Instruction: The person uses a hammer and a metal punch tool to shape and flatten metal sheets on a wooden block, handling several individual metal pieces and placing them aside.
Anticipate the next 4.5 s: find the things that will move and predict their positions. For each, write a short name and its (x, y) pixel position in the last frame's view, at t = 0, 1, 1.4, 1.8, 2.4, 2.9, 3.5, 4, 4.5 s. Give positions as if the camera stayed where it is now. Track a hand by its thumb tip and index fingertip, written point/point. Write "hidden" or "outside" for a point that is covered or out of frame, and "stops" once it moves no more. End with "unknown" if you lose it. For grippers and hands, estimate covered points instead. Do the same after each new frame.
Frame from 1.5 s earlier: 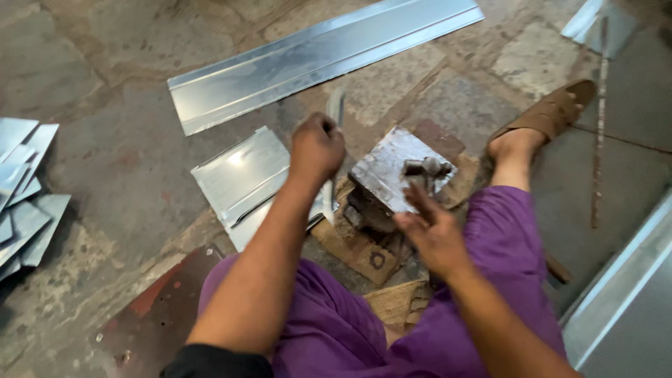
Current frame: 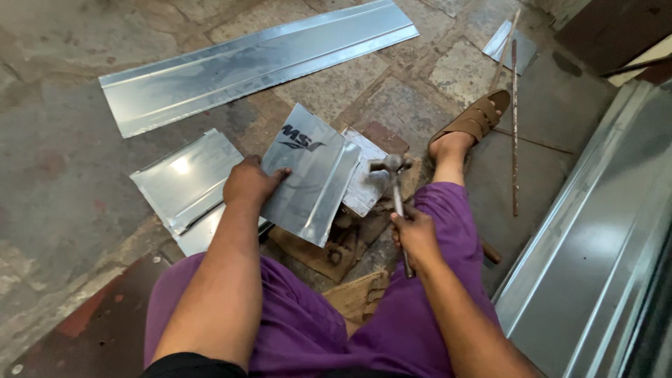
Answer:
small metal sheet with JSW logo: (309, 173) (314, 173) (312, 178) (311, 174) (311, 172) (312, 170) (311, 171) (311, 162) (308, 159)
ball-peen hammer: (398, 202) (506, 93) (390, 188) (581, 138) (555, 146) (416, 180) (381, 194) (541, 204) (553, 186)
left hand: (292, 172)/(263, 168) (293, 166)/(267, 160) (291, 166)/(266, 168) (291, 164)/(266, 166) (288, 160)/(265, 168) (287, 158)/(265, 167) (282, 158)/(264, 167) (279, 156)/(268, 164) (272, 158)/(265, 166)
right hand: (391, 213)/(391, 208) (483, 128)/(482, 133) (383, 193)/(389, 186) (609, 129)/(570, 131) (504, 141)/(513, 114) (404, 194)/(414, 191) (386, 215)/(395, 197) (486, 196)/(485, 193) (576, 183)/(559, 180)

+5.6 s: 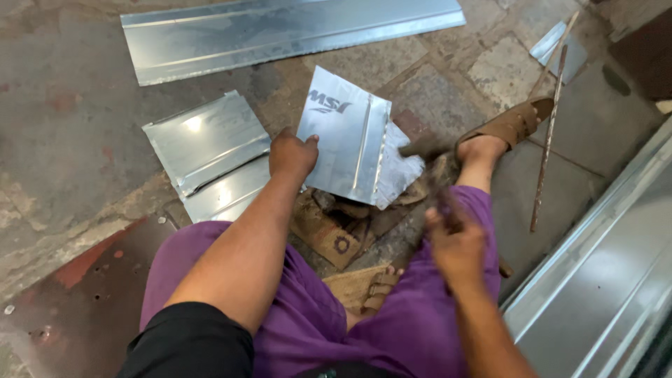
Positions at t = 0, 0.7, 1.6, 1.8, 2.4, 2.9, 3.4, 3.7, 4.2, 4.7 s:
ball-peen hammer: (439, 189) (434, 194) (531, 162) (581, 231) (570, 207) (482, 151) (399, 195) (583, 190) (441, 166) (394, 185)
right hand: (434, 214)/(442, 197) (420, 220)/(435, 200) (498, 186)/(500, 187) (548, 229)/(534, 220) (558, 208)/(550, 202) (468, 180)/(489, 163) (399, 213)/(407, 194) (571, 176)/(561, 180) (430, 183)/(444, 178) (396, 198)/(403, 191)

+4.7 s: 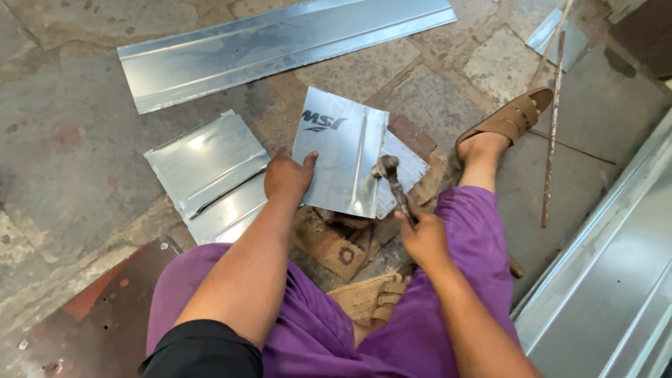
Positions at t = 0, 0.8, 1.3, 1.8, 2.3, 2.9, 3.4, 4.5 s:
small metal sheet with JSW logo: (339, 152) (338, 159) (343, 159) (343, 160) (344, 159) (340, 168) (339, 167) (341, 173)
ball-peen hammer: (397, 191) (421, 178) (454, 187) (613, 193) (548, 112) (472, 143) (406, 184) (602, 186)
right hand: (400, 204)/(407, 196) (417, 194)/(428, 180) (428, 198)/(439, 170) (610, 213)/(579, 194) (525, 160)/(511, 178) (462, 176)/(464, 179) (409, 202)/(416, 186) (492, 186)/(496, 169)

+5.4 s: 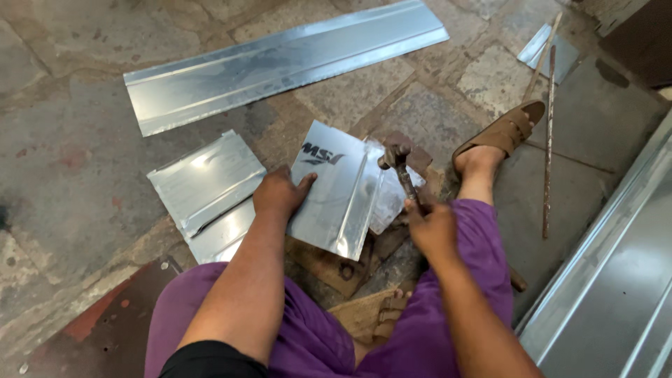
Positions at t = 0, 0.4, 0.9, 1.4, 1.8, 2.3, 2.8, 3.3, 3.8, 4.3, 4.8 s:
small metal sheet with JSW logo: (334, 189) (335, 189) (334, 191) (331, 195) (362, 167) (361, 191) (343, 200) (344, 201) (349, 199) stops
ball-peen hammer: (405, 181) (500, 158) (409, 178) (423, 189) (422, 283) (428, 281) (527, 205) (399, 180) (535, 150) (541, 114) (453, 138)
left hand: (316, 175)/(290, 178) (316, 176)/(289, 177) (317, 178)/(290, 180) (312, 179)/(296, 182) (334, 161)/(335, 162) (310, 182)/(315, 159) (324, 184)/(305, 174) (327, 182)/(305, 170) (328, 182)/(305, 168) stops
right hand: (405, 203)/(414, 194) (468, 177)/(467, 164) (411, 185)/(420, 166) (417, 197)/(423, 191) (421, 282)/(425, 298) (422, 275)/(426, 291) (504, 221)/(506, 224) (397, 197)/(402, 174) (486, 166)/(468, 174) (501, 141)/(495, 151) (448, 174)/(457, 172)

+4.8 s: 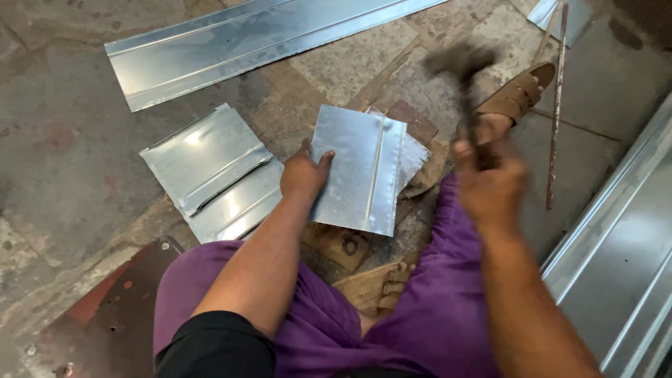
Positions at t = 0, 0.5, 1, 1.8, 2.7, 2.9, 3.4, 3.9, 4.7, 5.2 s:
small metal sheet with JSW logo: (356, 170) (354, 163) (356, 158) (354, 155) (352, 151) (350, 149) (351, 149) (348, 147) (348, 149) (344, 152)
ball-peen hammer: (469, 110) (407, 156) (508, 139) (400, 169) (509, 97) (595, 160) (540, 95) (432, 160) (457, 184) (501, 181)
left hand: (333, 152)/(310, 140) (332, 150)/(307, 142) (329, 147)/(309, 146) (328, 146)/(306, 146) (331, 149)/(304, 149) (331, 149)/(305, 149) (330, 148)/(304, 149) (326, 147)/(300, 146) stops
right hand: (462, 149)/(472, 147) (412, 170)/(423, 155) (461, 156)/(460, 160) (414, 192)/(418, 173) (495, 144)/(495, 164) (553, 181)/(535, 177) (511, 165)/(518, 148) (429, 189)/(442, 171) (447, 222)/(461, 198) (484, 220)/(500, 204)

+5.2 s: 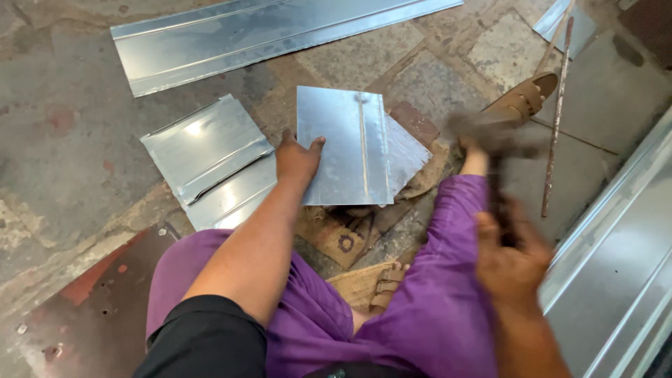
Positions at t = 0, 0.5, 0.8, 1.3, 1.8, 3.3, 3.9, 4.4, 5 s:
small metal sheet with JSW logo: (343, 146) (344, 150) (343, 153) (344, 154) (347, 156) (348, 163) (346, 161) (375, 173) (358, 170)
ball-peen hammer: (498, 178) (439, 192) (481, 185) (526, 145) (519, 120) (425, 158) (426, 197) (438, 234) (597, 147)
left hand: (320, 142)/(296, 138) (321, 142)/(296, 137) (323, 143)/(299, 140) (323, 144)/(299, 140) (326, 146)/(299, 138) (328, 149)/(303, 142) (323, 139)/(319, 147) (331, 156)/(341, 145) (337, 165)/(313, 148)
right hand: (479, 215)/(496, 201) (435, 217)/(447, 196) (463, 214)/(472, 195) (489, 190)/(500, 172) (492, 173)/(503, 155) (424, 182)/(432, 163) (421, 207)/(416, 206) (433, 235)/(431, 242) (541, 187)/(572, 167)

